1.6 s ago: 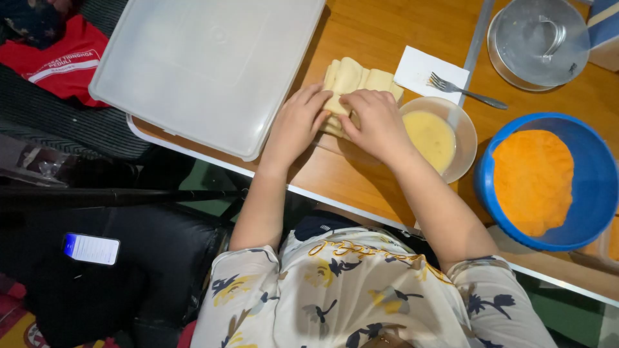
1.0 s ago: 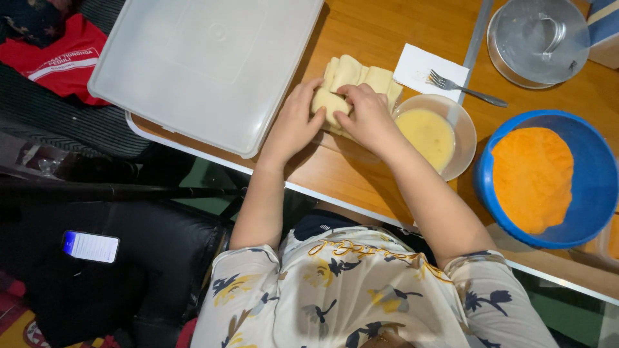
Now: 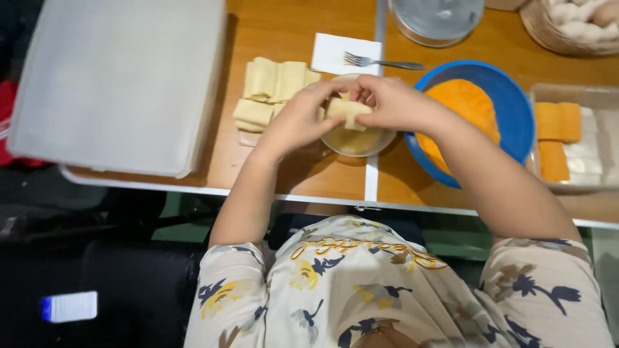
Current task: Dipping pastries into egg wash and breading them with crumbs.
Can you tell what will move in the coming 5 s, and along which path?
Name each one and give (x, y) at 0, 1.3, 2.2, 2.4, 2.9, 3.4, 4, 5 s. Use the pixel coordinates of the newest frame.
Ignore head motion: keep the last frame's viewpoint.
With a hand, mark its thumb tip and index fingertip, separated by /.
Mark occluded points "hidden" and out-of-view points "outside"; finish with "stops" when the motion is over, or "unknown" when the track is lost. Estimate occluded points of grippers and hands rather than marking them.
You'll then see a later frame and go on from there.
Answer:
folded pastry roll: (349, 113) (361, 116) (361, 116) (361, 116) (361, 116) (358, 125) (357, 126) (353, 129)
metal fork: (382, 63) (385, 61) (389, 23) (395, 40) (393, 76) (379, 89) (387, 78) (398, 100)
left hand: (341, 119)/(345, 86) (343, 105)/(344, 89) (348, 116)/(353, 106) (349, 112)/(351, 102) (335, 106)/(342, 100) (335, 107)/(342, 101) stops
right hand: (358, 120)/(357, 100) (401, 61)/(399, 58) (389, 33)/(396, 27) (408, 50)/(406, 40) (398, 75)/(401, 69) (385, 85)/(383, 81) (392, 75)/(390, 71) (417, 100)/(405, 95)

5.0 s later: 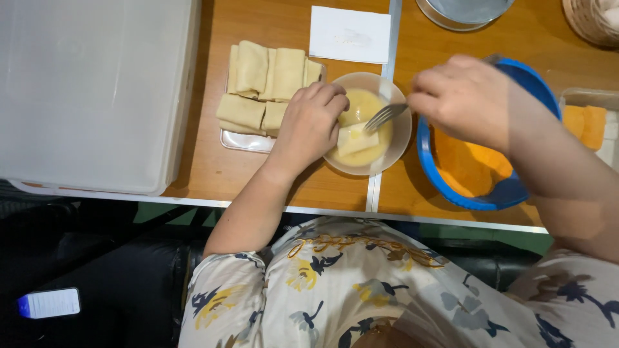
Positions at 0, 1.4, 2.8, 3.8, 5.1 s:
folded pastry roll: (357, 139) (372, 156) (357, 133) (355, 105) (350, 110)
metal fork: (408, 105) (410, 119) (401, 158) (389, 140) (385, 122)
left hand: (331, 113)/(342, 104) (327, 110)/(337, 98) (327, 110)/(337, 97) (324, 107)/(336, 91) (324, 105)/(334, 88)
right hand: (430, 108)/(417, 101) (434, 123)/(417, 115) (424, 164)/(415, 153) (402, 160)/(399, 141) (402, 136)/(395, 123)

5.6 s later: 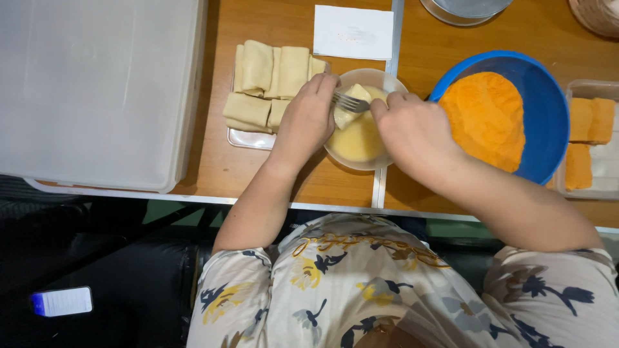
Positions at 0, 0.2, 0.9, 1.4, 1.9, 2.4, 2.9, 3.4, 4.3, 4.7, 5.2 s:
folded pastry roll: (351, 105) (351, 107) (348, 111) (347, 129) (348, 130) (348, 134) (348, 134) (348, 134) (348, 134) (348, 141) (345, 136)
metal fork: (377, 108) (378, 114) (393, 91) (388, 109) (390, 117) (400, 112) (393, 123) (393, 100) (413, 109) (385, 110) (376, 110)
right hand: (392, 124)/(388, 115) (392, 127)/(385, 117) (412, 115)/(403, 87) (414, 136)/(400, 109) (408, 138)/(396, 114) (411, 135)/(413, 113) (400, 155)/(399, 125) (417, 128)/(404, 98) (437, 115)/(429, 108) (394, 102)/(390, 103) (385, 112)/(378, 108)

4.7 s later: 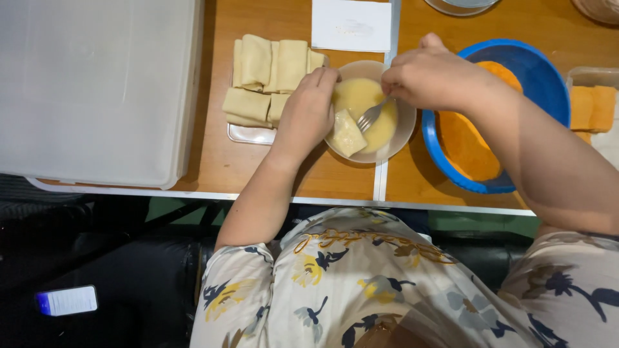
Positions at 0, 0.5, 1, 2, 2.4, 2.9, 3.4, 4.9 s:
folded pastry roll: (347, 133) (344, 129) (341, 136) (373, 111) (383, 106) (396, 112) (396, 120) (389, 117)
metal fork: (385, 102) (376, 102) (372, 111) (416, 87) (428, 88) (436, 118) (433, 133) (424, 130)
left hand: (324, 95)/(336, 77) (326, 98)/(338, 77) (326, 96)/(338, 78) (321, 94)/(333, 65) (323, 93)/(335, 66) (342, 104)/(355, 84) (349, 112)/(363, 98) (347, 109)/(359, 96)
right hand: (393, 94)/(390, 95) (385, 104)/(377, 101) (382, 110)/(375, 108) (433, 87)/(424, 81) (447, 87)/(440, 79) (454, 123)/(451, 115) (443, 139)/(446, 131) (438, 139)/(436, 131)

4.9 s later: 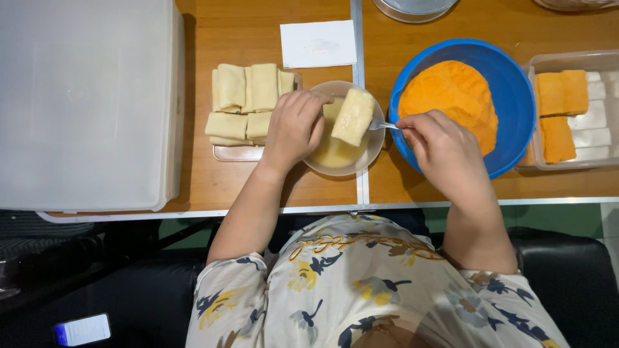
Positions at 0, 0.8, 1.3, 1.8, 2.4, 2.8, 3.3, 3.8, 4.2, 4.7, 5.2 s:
folded pastry roll: (353, 117) (352, 121) (352, 120) (352, 122) (351, 122) (376, 107) (443, 111) (439, 120) (446, 114) stops
metal fork: (392, 126) (391, 128) (391, 128) (391, 129) (393, 129) (421, 119) (493, 129) (504, 130) (517, 128) (530, 63) (335, 21)
left hand: (318, 115)/(327, 101) (317, 114)/(326, 101) (321, 109)/(329, 103) (323, 110)/(330, 100) (327, 111)/(330, 104) (345, 109)/(348, 101) (432, 120)/(432, 114) (423, 125)/(426, 118) (420, 131)/(425, 120) (422, 137)/(427, 125) (424, 138)/(429, 125)
right hand: (405, 132)/(403, 125) (404, 134)/(402, 127) (404, 134)/(402, 127) (403, 135)/(402, 129) (403, 136)/(401, 128) (435, 125)/(432, 117) (498, 136)/(498, 128) (505, 143)/(502, 138) (526, 146)/(523, 134) (546, 78)/(549, 68) (351, 18)/(347, 14)

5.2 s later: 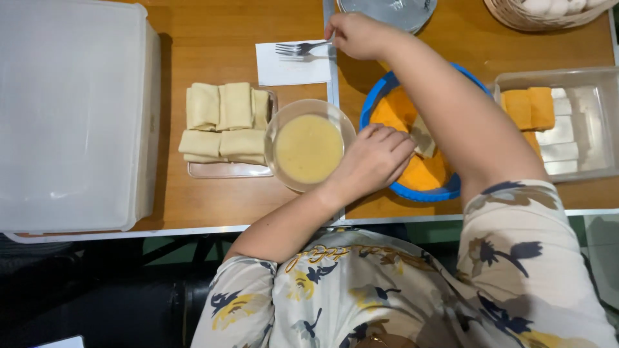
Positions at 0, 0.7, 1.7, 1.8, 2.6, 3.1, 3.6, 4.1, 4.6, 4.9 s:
metal fork: (318, 44) (327, 58) (339, 49) stops
left hand: (407, 157)/(411, 145) (409, 157)/(412, 146) (429, 74)/(423, 88) (427, 72)/(428, 87) (424, 90)/(400, 92) (426, 80)/(429, 95) (440, 101)/(437, 106) (431, 102)/(405, 104) (454, 108)/(442, 98) (448, 111)/(435, 92)
right hand: (334, 41)/(329, 37) (338, 58)/(332, 49) (450, 78)/(427, 83) (448, 77)/(429, 85) (456, 97)/(445, 97) (445, 77)/(424, 83) (462, 122)/(451, 101) (462, 110)/(435, 107) (476, 115)/(462, 97) (459, 129)/(469, 98)

